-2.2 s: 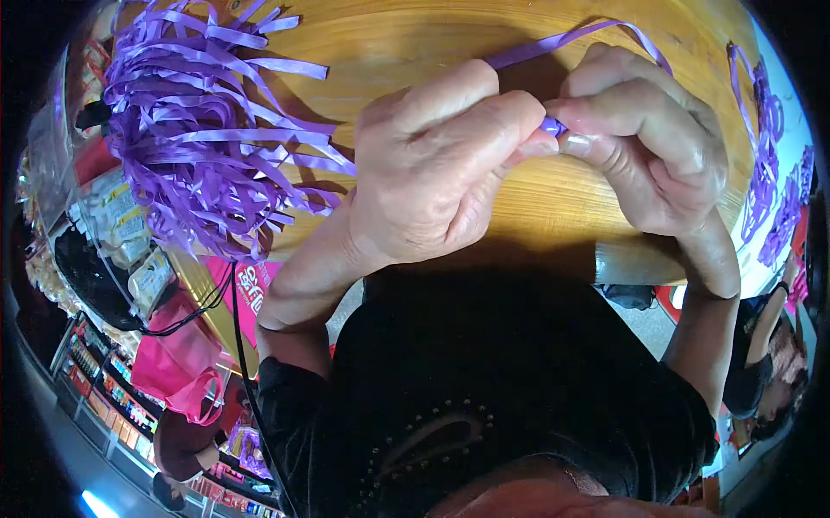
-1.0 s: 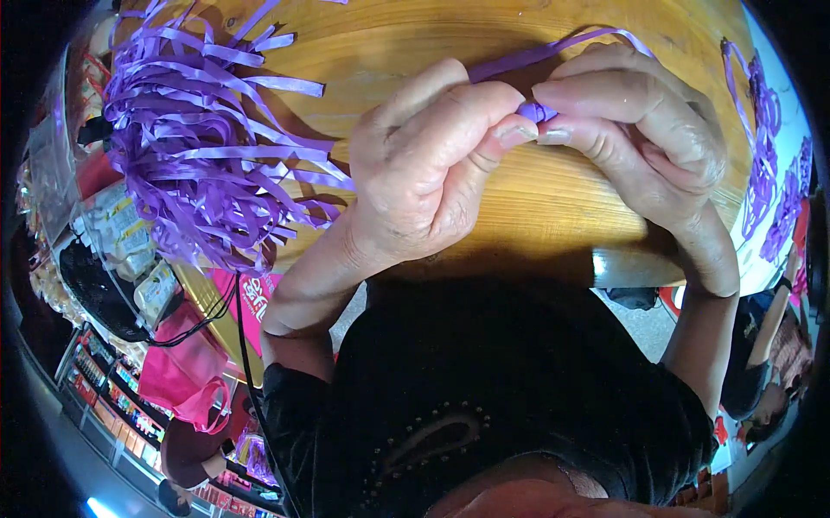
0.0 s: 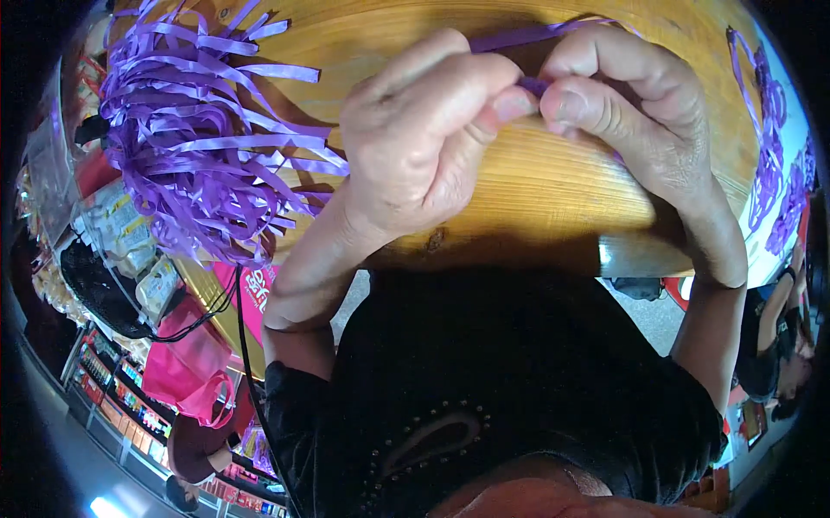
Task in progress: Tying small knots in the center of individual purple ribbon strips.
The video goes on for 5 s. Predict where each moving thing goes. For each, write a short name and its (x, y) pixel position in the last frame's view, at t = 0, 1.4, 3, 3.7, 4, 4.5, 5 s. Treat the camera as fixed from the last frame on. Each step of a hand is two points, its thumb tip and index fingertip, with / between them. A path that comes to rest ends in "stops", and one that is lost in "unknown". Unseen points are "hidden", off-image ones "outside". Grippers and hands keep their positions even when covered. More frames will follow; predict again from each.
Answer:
purple ribbon strip: (533, 87) (526, 72) (533, 85) (544, 95) (548, 104) (556, 100) (553, 100)
left hand: (520, 104)/(515, 94) (515, 95)/(504, 51) (517, 100)/(515, 69) (528, 107)/(525, 90) (535, 114)/(533, 96) (540, 116)/(538, 104) (531, 101)/(536, 101)
right hand: (554, 103)/(550, 96) (564, 100)/(542, 63) (558, 107)/(549, 75) (556, 121)/(562, 84) (558, 127)/(560, 92) (565, 128)/(555, 89) (567, 121)/(562, 75)

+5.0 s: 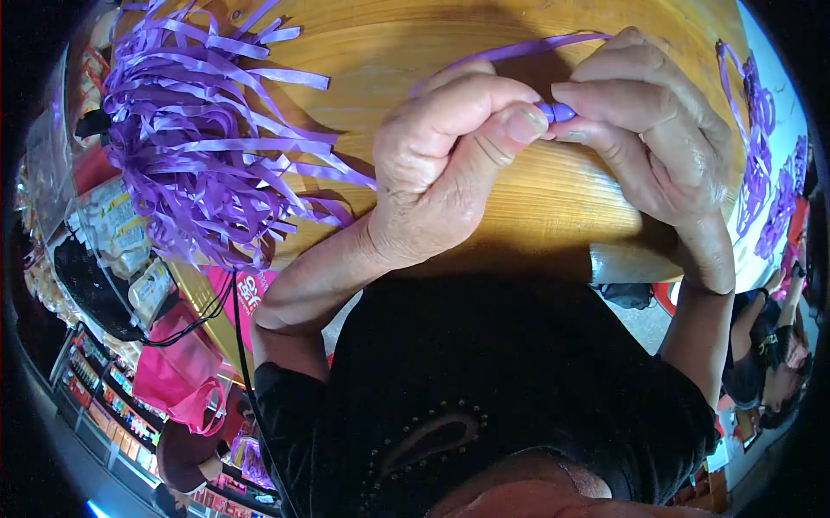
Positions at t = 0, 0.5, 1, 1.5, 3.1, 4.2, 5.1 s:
purple ribbon strip: (555, 113) (554, 143) (533, 105) (537, 86) (546, 112) (548, 131) (569, 89)
left hand: (535, 113)/(538, 114) (542, 160)/(532, 128) (527, 122)/(524, 108) (514, 91)/(502, 83) (536, 121)/(526, 102) (526, 138)/(525, 124) (550, 125)/(581, 130)
right hand: (567, 132)/(565, 90) (565, 156)/(570, 137) (552, 125)/(550, 116) (560, 125)/(553, 32) (560, 139)/(555, 84) (564, 154)/(565, 115) (599, 110)/(561, 12)

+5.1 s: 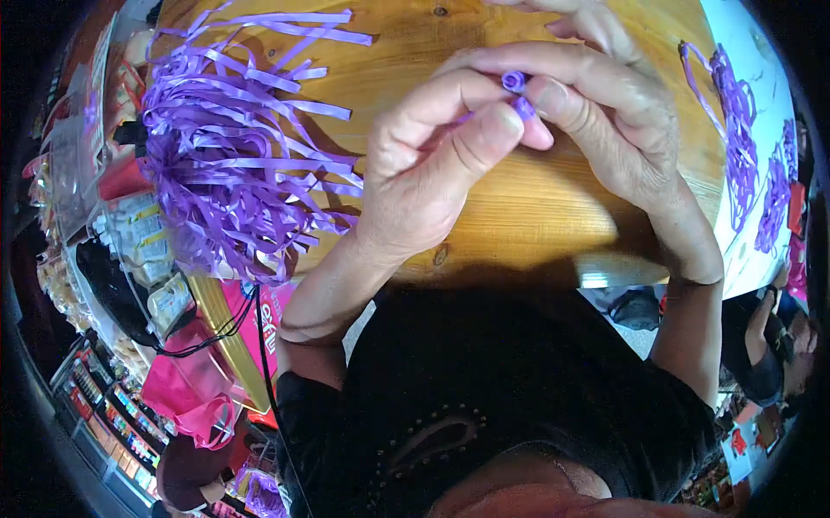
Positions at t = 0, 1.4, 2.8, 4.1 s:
purple ribbon strip: (519, 96) (501, 268) (558, 153) (557, 159)
left hand: (505, 120)/(533, 124) (336, 143)/(335, 108) (530, 167)/(530, 147) (533, 162)/(533, 147)

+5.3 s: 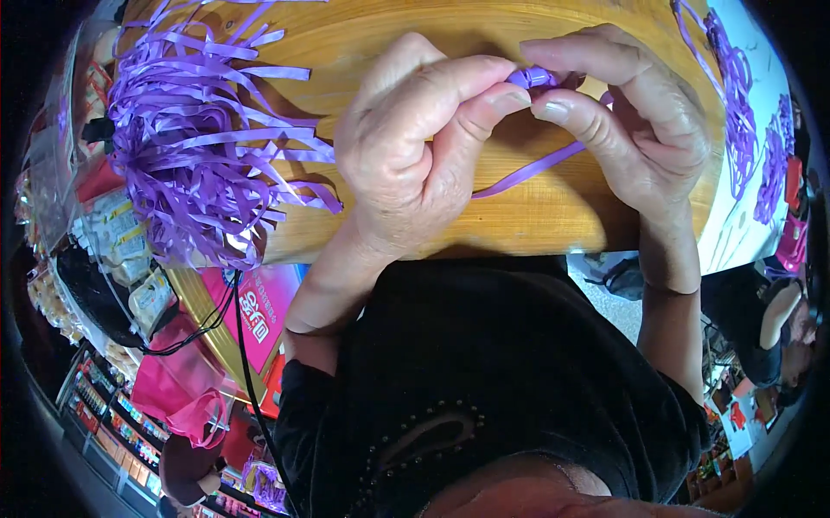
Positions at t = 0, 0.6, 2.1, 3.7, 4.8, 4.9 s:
purple ribbon strip: (532, 79) (532, 95) (528, 83) (594, 48) (718, 35) hidden
left hand: (506, 94)/(504, 66) (521, 115)/(516, 90) (518, 85)/(510, 86) (423, 39)/(423, 25) (553, 115)/(545, 102) (548, 120)/(538, 110)
right hand: (544, 108)/(531, 56) (535, 103)/(535, 74) (535, 91)/(532, 70) (713, 69)/(706, 43) outside outside

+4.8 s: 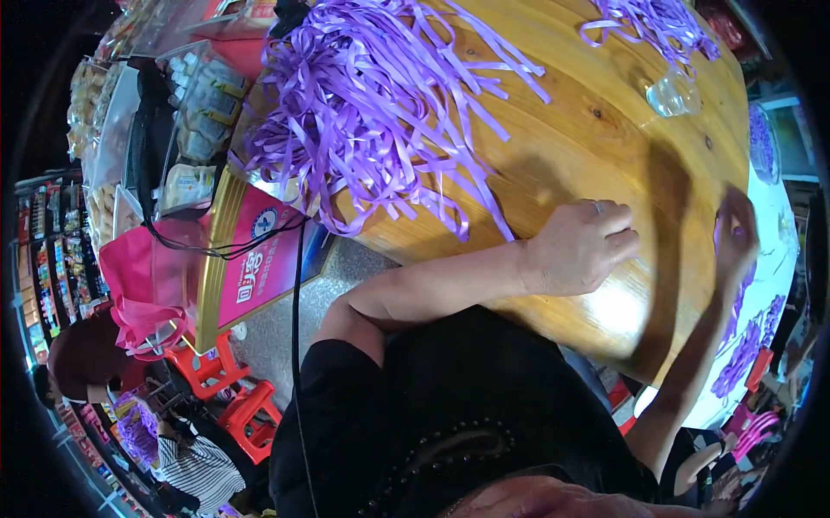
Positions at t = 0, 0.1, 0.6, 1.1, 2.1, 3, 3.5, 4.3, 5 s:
purple ribbon strip: hidden hidden (404, 19) (530, 6) (621, 244) (644, 185) (641, 197) (649, 222) (644, 202)
left hand: (625, 254)/(626, 245) (619, 256)/(617, 248) (615, 264)/(612, 255) (616, 253)/(612, 240) (619, 141)/(619, 133) (650, 204)/(658, 178) (632, 196)/(631, 193) (635, 214)/(640, 203) (642, 218)/(644, 204)
right hand: (726, 203)/(730, 190) (653, 148)/(651, 133) (402, 31)/(417, 22) outside (673, 224)/(669, 207) (658, 207)/(658, 185) (686, 215)/(693, 195) (664, 251)/(659, 236) (651, 217)/(655, 202)

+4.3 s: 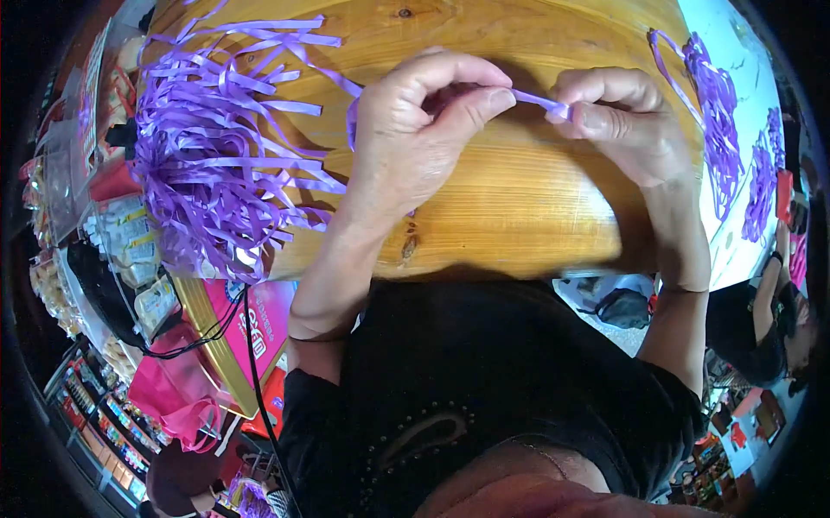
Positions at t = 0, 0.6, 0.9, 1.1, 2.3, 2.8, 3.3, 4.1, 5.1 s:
purple ribbon strip: (529, 98) (507, 78) (511, 86) (512, 85) (500, 74) (488, 68) (482, 61) (411, 44) (412, 47)
left hand: (504, 99)/(503, 81) (516, 99)/(506, 80) (513, 102)/(508, 87) (506, 96)/(510, 84) (497, 82)/(491, 72) (493, 83)/(489, 69) (476, 76)/(477, 61) (395, 56)/(396, 49) (403, 59)/(395, 50)
right hand: (574, 124)/(555, 109) (533, 90)/(519, 69) (524, 100)/(512, 62) (522, 111)/(506, 68) (530, 76)/(534, 46) (516, 81)/(514, 69) (525, 74)/(515, 51) outside (452, 62)/(428, 34)

